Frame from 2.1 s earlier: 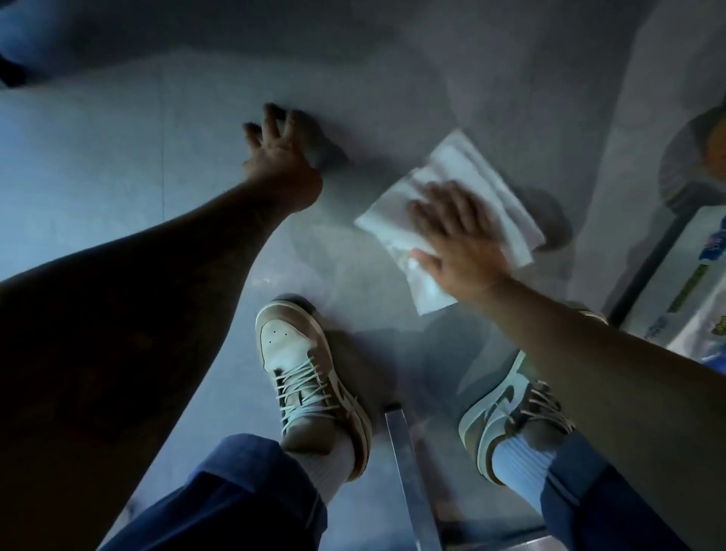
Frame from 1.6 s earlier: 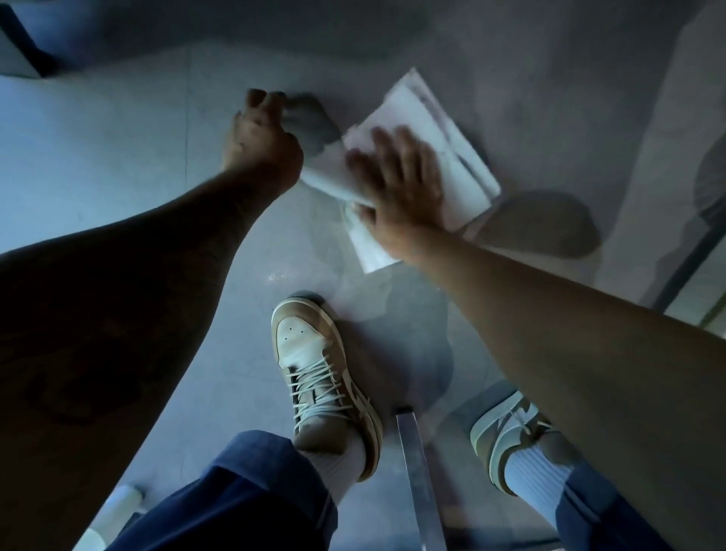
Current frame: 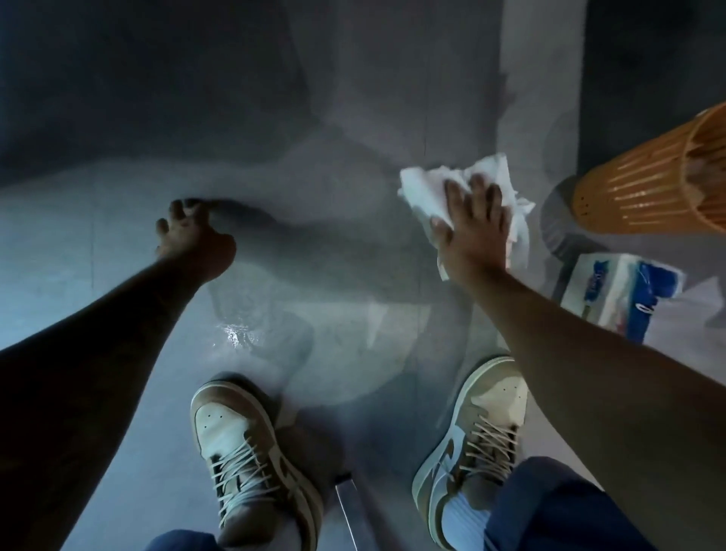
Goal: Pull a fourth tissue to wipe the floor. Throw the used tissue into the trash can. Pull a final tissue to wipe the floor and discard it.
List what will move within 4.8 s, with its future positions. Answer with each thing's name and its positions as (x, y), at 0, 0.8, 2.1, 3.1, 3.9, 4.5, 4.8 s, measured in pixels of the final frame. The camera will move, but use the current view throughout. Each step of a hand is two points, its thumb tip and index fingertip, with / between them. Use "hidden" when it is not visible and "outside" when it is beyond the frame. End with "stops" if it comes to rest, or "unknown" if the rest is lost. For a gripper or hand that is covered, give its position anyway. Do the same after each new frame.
white paper tissue: (465, 210) (449, 234) (585, 206) outside stops
white paper tissue: hidden hidden hidden (719, 368) outside (660, 295) (646, 294)
left hand: (219, 238)/(204, 201) (332, 264)/(332, 235) (413, 299)/(424, 301) (676, 299)/(649, 293) outside (614, 298)/(633, 300) (596, 294)/(636, 308)
right hand: (436, 222)/(452, 188) (462, 241)/(457, 224) (629, 240)/(645, 228) outside outside (676, 349)/(658, 341) outside

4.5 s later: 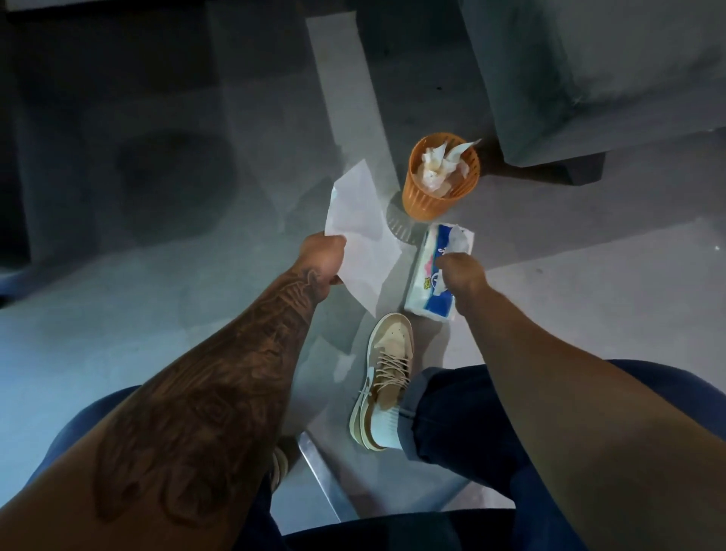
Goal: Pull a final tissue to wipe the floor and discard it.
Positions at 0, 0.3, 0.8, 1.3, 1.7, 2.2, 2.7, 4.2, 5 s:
white paper tissue: (362, 233) (352, 234) (361, 246) (353, 247) (342, 276) (352, 282) (363, 244) (232, 327) (304, 231)
white paper tissue: (456, 247) (463, 248) (469, 264) (382, 230) (349, 275) (356, 281) (364, 243) (235, 326) (304, 231)
left hand: (344, 240)/(351, 238) (336, 241)/(344, 240) (341, 247)/(350, 247) (337, 234)/(352, 236) (323, 254)/(331, 251) (322, 272)/(320, 282) (332, 256)/(329, 262) (131, 320)/(142, 293) (153, 318)/(140, 299)
right hand: (432, 266)/(434, 267) (462, 257)/(457, 258) (499, 239)/(493, 237) (356, 249)/(349, 225) (335, 256)/(333, 254) (375, 241)/(387, 223) (343, 259)/(360, 242) (224, 349)/(202, 340) (284, 243)/(302, 226)

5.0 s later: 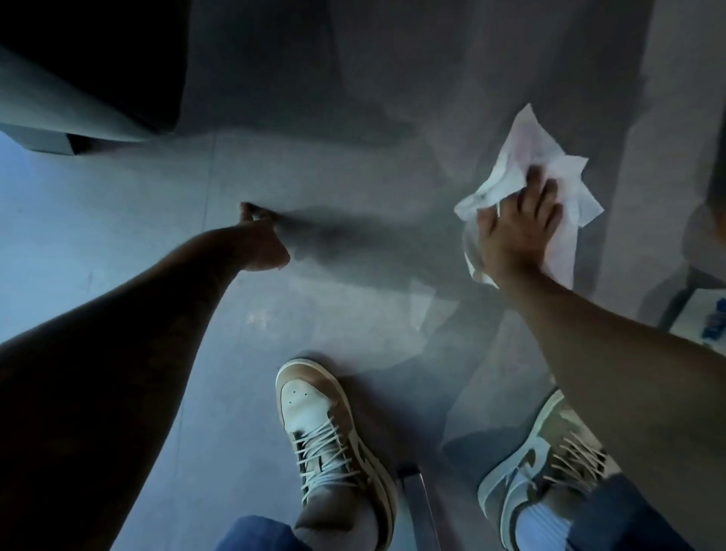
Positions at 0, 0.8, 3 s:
white paper tissue: (530, 204) (437, 268) outside
white paper tissue: (530, 204) (440, 268) outside
left hand: (276, 251)/(261, 213) (310, 231)/(299, 203) outside
right hand: (491, 210)/(522, 192) (418, 284)/(409, 249) outside

